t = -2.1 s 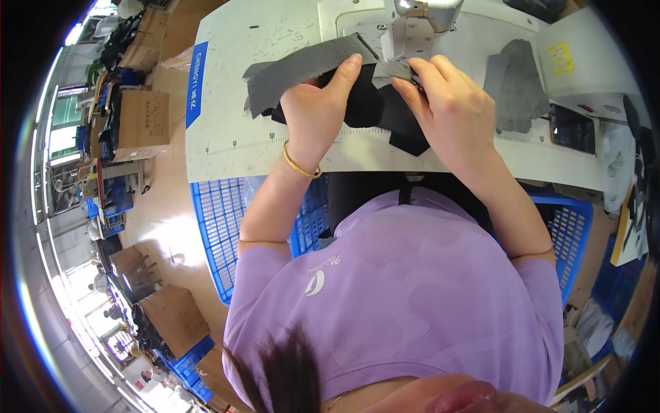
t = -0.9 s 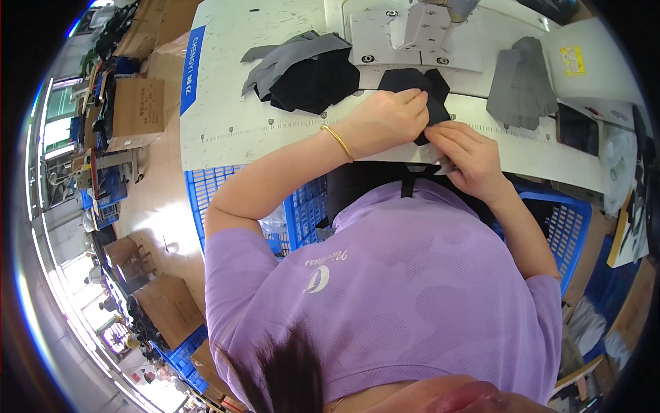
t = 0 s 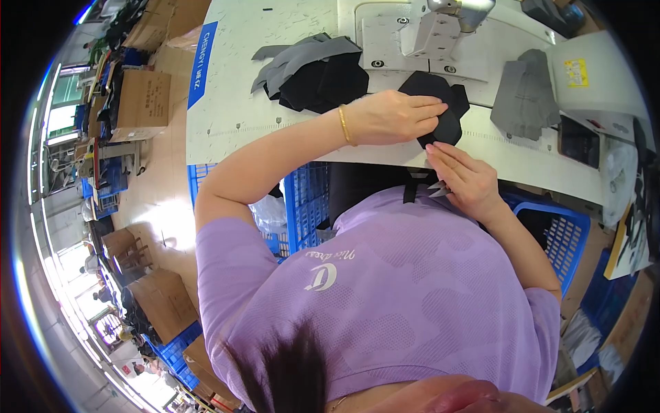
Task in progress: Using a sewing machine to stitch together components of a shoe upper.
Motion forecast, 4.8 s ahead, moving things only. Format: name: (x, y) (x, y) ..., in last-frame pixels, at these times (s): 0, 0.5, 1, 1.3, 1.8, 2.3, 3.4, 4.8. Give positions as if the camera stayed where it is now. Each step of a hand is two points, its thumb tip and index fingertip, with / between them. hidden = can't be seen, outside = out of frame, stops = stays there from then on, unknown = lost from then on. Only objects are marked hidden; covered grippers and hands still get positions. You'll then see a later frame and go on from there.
metal thread snips: (440, 189) (444, 188) (442, 185) (467, 176) (425, 113) hidden (485, 87) (489, 107)
black fabric panel: (430, 103) (446, 111) (441, 118) (420, 80) (381, 48) (415, 119) (438, 125) (434, 129)
black fabric panel: (459, 100) (459, 100) (459, 100) (440, 130) (430, 91) (452, 102) stops
grey fabric strip: (525, 93) (525, 93) (525, 93) (525, 93) (525, 93) (525, 93) (387, 94) (379, 77)
left hand: (420, 122)/(431, 117) (420, 111)/(439, 104) (414, 102)/(427, 97) (403, 78)/(404, 78) (357, 40)/(357, 33) (420, 100)/(417, 91) (428, 86)/(433, 67) (430, 70)/(425, 63)
right hand: (447, 170)/(436, 156) (451, 171)/(439, 156) (450, 169)/(440, 156) (460, 150)/(458, 135) (432, 118)/(433, 102) (466, 91)/(469, 76) (452, 82)/(460, 87) (457, 96)/(454, 99)

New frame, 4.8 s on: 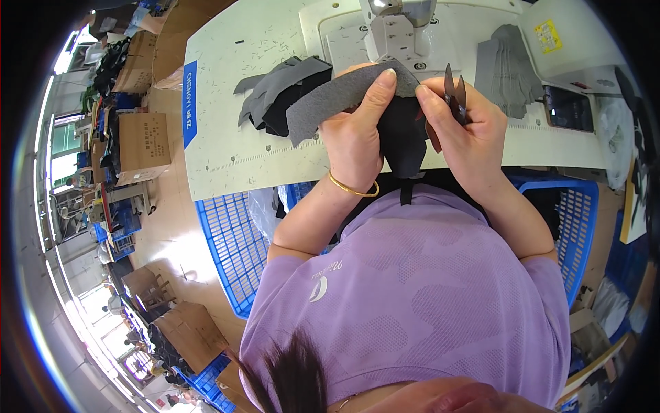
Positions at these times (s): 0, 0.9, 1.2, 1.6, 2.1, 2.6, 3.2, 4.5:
metal thread snips: (456, 98) (435, 11) (434, 9) (425, 6) (427, 6) (424, 17) (433, 19) (428, 97)
black fabric panel: (402, 134) (356, 44) (351, 40) (342, 33) (333, 33) (336, 19) (342, 20) (300, 102)
grey fabric strip: (345, 93) outside outside outside outside outside outside (282, 82)
left hand: (388, 75)/(384, 69) outside outside outside outside outside outside (288, 90)/(263, 83)
right hand: (421, 95)/(420, 98) (401, 12)/(396, 30) (399, 13)/(399, 40) (391, 16)/(391, 39) (390, 12)/(387, 41) (390, 24)/(379, 31) (402, 25)/(393, 36) (423, 104)/(437, 90)

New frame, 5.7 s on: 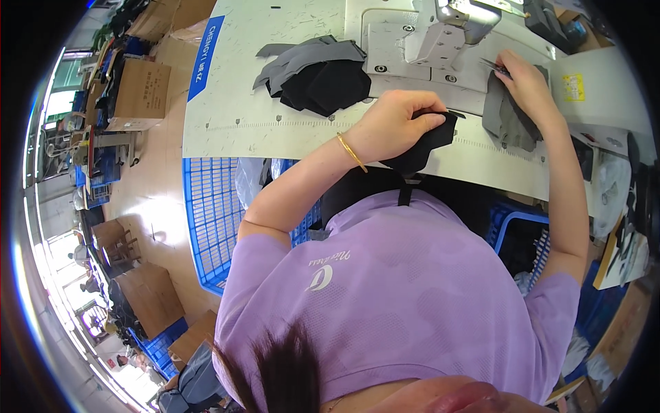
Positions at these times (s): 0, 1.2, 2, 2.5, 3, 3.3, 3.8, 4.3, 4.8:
metal thread snips: (498, 68) (477, 114) (478, 119) (480, 114) (484, 104) (486, 78) (485, 33) (480, 26) (493, 34)
black fabric panel: (421, 140) (432, 138) (441, 136) (442, 127) (438, 118) (426, 90) (419, 40) (414, 32) (403, 36)
grey fabric strip: (510, 105) (390, 86) (397, 87) (400, 83) (399, 66) (388, 28) outside outside outside
left hand: (438, 122)/(441, 121) (430, 83)/(432, 82) (423, 78)/(433, 80) (433, 81)/(437, 82) (437, 68)/(435, 61) (433, 42)/(428, 40) outside outside (431, 6)/(432, 4)
right hand: (500, 72)/(502, 62) (457, 103)/(458, 102) (454, 104)/(459, 107) (457, 98)/(461, 99) (458, 90)/(458, 91) (459, 68)/(450, 78) (458, 23)/(450, 50) (455, 19)/(445, 48) (470, 33)/(446, 37)

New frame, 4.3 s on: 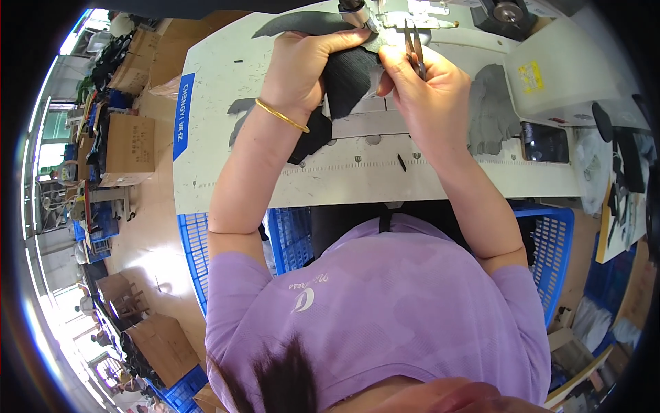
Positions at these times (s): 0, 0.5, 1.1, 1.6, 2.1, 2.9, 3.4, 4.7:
metal thread snips: (415, 51) (427, 56) (409, 56) (409, 58) (411, 65) (382, 110) (389, 112) (323, 105)
black fabric panel: (349, 80) (340, 86) (334, 76) (339, 57) (336, 60) (324, 136) (331, 144) (291, 132)
grey fabric strip: (311, 23) (316, 26) (319, 17) (311, 11) (309, 14) (292, 94) (316, 184) (268, 101)
left hand: (360, 33)/(360, 27) (366, 43)/(368, 40) (358, 39)/(365, 32) (357, 22)/(364, 9) (355, 23)/(365, 14) (324, 94)/(327, 92) (317, 148)/(327, 133) (294, 118)/(248, 105)
right hand: (388, 52)/(386, 83) (404, 62)/(384, 72) (385, 56)/(370, 75) (384, 61)/(368, 73) (387, 69)/(374, 79) (375, 121)/(394, 110) (387, 121)/(394, 116) (314, 114)/(309, 114)

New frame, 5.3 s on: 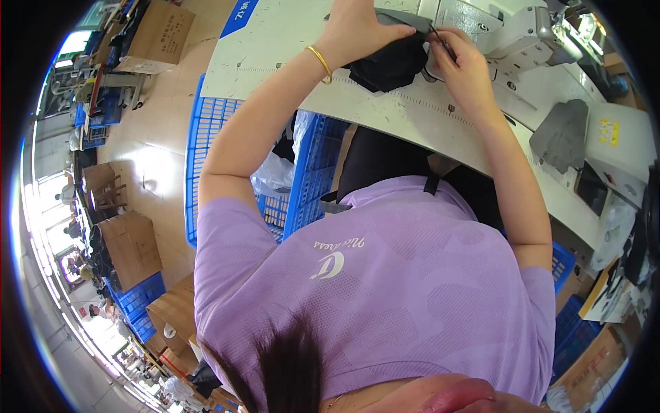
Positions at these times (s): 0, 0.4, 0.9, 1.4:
metal thread snips: (445, 45) (449, 36) (313, 117) hidden
stack of stitched grey and black pieces: (384, 50) (384, 50) (295, 138) (292, 134)
left hand: (409, 26)/outside (345, 14)/(311, 5) (315, 139)/(311, 124) (295, 138)/(298, 136)
right hand: (433, 43)/(430, 37) (443, 40)/(439, 25) (324, 117)/(304, 106) (348, 83)/(334, 75)

